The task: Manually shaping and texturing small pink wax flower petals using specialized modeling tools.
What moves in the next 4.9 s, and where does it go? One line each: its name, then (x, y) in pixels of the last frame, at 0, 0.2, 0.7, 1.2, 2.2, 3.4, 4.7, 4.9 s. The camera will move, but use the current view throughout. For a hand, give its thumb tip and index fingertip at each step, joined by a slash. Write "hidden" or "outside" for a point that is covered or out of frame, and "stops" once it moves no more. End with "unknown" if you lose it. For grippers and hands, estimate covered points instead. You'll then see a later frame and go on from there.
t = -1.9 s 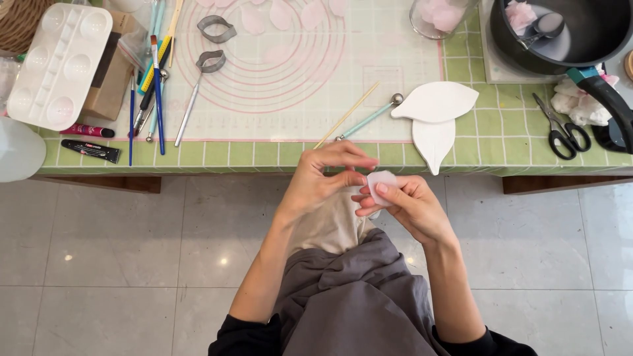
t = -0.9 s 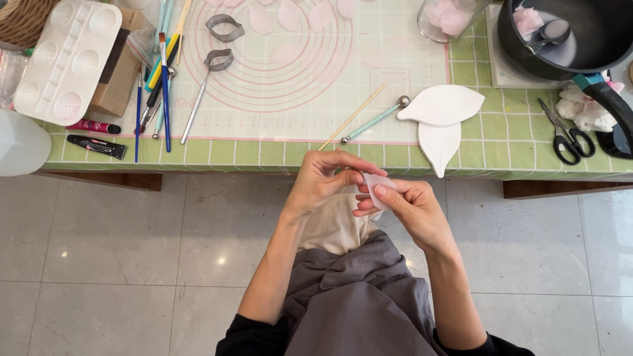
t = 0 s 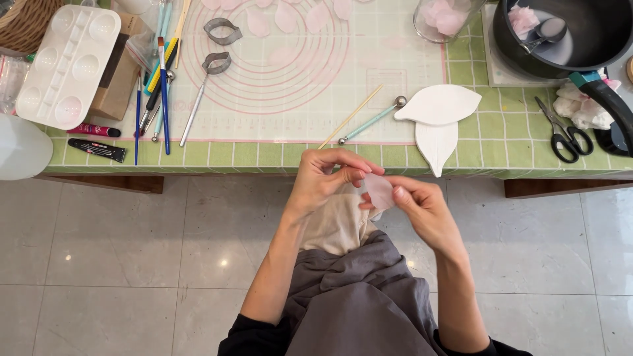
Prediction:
pink wax petal: (379, 190) (376, 193) (385, 169) (383, 171) (368, 13) (359, 9) stops
pink wax petal: (282, 56) (282, 56) (282, 56) (282, 56) (282, 56) hidden (416, 133) (430, 136)
left hand: (365, 171)/(368, 170) (363, 174)/(366, 173) (378, 171)/(378, 152) (376, 164)/(374, 153) (363, 9)/(360, 5) (281, 52)/(291, 49) (418, 112)/(425, 97) (439, 124)/(441, 113)
right hand: (391, 190)/(373, 181) (390, 190)/(382, 178) (401, 174)/(402, 160) (397, 173)/(396, 160) (468, 82)/(450, 81) (469, 85)/(448, 86) (509, 129)/(479, 123) (480, 157)/(463, 152)

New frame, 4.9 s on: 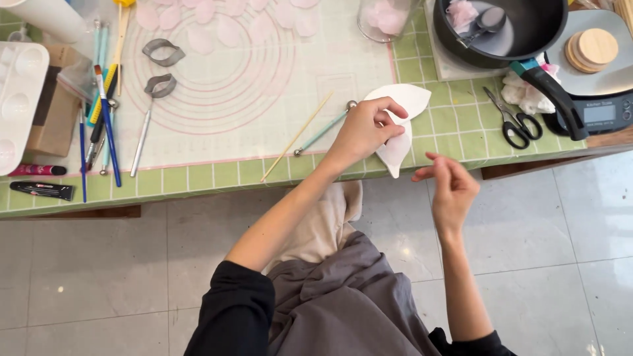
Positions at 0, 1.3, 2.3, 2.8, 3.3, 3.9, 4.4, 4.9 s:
white leaf-shaped veiner mold half: (401, 101) (402, 107) (396, 120) (394, 127) (394, 128) (393, 125) stops
left hand: (401, 130)/(402, 120) (382, 115)/(372, 99) (387, 138)/(375, 121) (386, 144)/(374, 128) (393, 160)/(387, 156) (393, 170)/(396, 163) (397, 157)/(402, 149) (391, 164)/(392, 147)
right hand: (444, 161)/(428, 156) (397, 182)/(402, 165) (412, 114)/(413, 107) (410, 120)/(413, 114) (409, 125)/(417, 112) (412, 126)/(413, 119) (405, 167)/(406, 150) (414, 153)/(406, 143)

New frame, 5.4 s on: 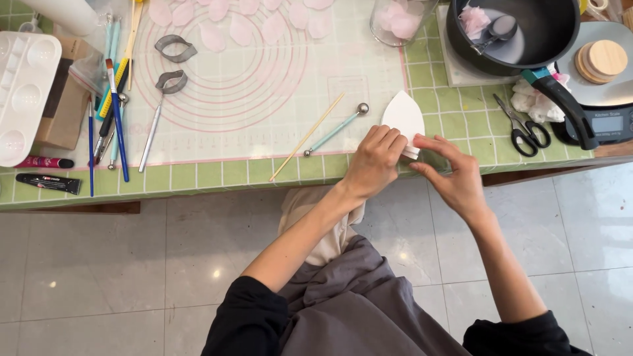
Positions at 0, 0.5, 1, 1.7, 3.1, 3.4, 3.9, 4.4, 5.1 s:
white leaf-shaped veiner mold half: (409, 155) (404, 153) (407, 149) (414, 144) hidden hidden (417, 141) (417, 146) (417, 140)
left hand: (389, 154)/(400, 146) (401, 163)/(400, 139) (385, 141)/(393, 139) (391, 144)/(398, 137) (428, 158)/(415, 140) (421, 139)/(417, 133) (395, 140)/(412, 121) (397, 145)/(417, 117) (405, 140)/(413, 114)
right hand: (413, 167)/(415, 143) (422, 151)/(414, 143) (411, 156)/(417, 139) (418, 148)/(418, 135) (419, 146)/(419, 132) (427, 141)/(422, 130) (417, 142)/(417, 130) (421, 141)/(413, 133) (414, 142)/(412, 126)

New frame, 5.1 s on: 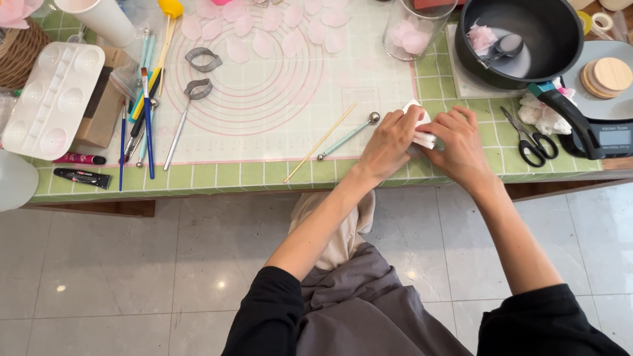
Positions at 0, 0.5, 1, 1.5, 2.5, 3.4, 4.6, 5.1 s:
pink wax petal: hidden hidden hidden hidden hidden (418, 153) (417, 154) (402, 142)
white leaf-shaped veiner mold half: (416, 121) (420, 125) (418, 123) (418, 128) (425, 123) (424, 123) (383, 127) (383, 127)
white leaf-shaped veiner mold half: (423, 143) (420, 151) (426, 151) (429, 151) (435, 149) (422, 152) (424, 130) (424, 130)
left hand: (412, 144)/(420, 118) (411, 153)/(416, 122) (423, 151)/(425, 137) (424, 149)/(423, 138) (437, 132)/(427, 139) (410, 131)/(414, 131) (416, 171)/(412, 161) (406, 136)/(405, 131)
right hand: (421, 145)/(419, 130) (431, 144)/(422, 132) (429, 146)/(424, 133) (429, 158)/(429, 139) (431, 161)/(438, 140) (426, 170)/(416, 157) (422, 176)/(419, 170) (425, 187)/(420, 174)

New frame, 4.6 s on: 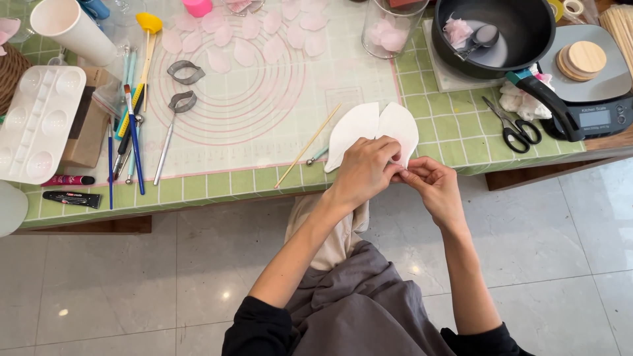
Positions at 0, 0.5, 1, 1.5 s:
pink wax petal: (399, 150) (383, 140) (426, 174) (416, 177)
left hand: (398, 167)/(393, 158) (384, 134)/(383, 129) (426, 205)/(428, 190) (327, 151)/(327, 143)
right hand: (405, 171)/(402, 166) (409, 182)/(404, 170) (475, 152)/(413, 125) (465, 148)/(407, 128)

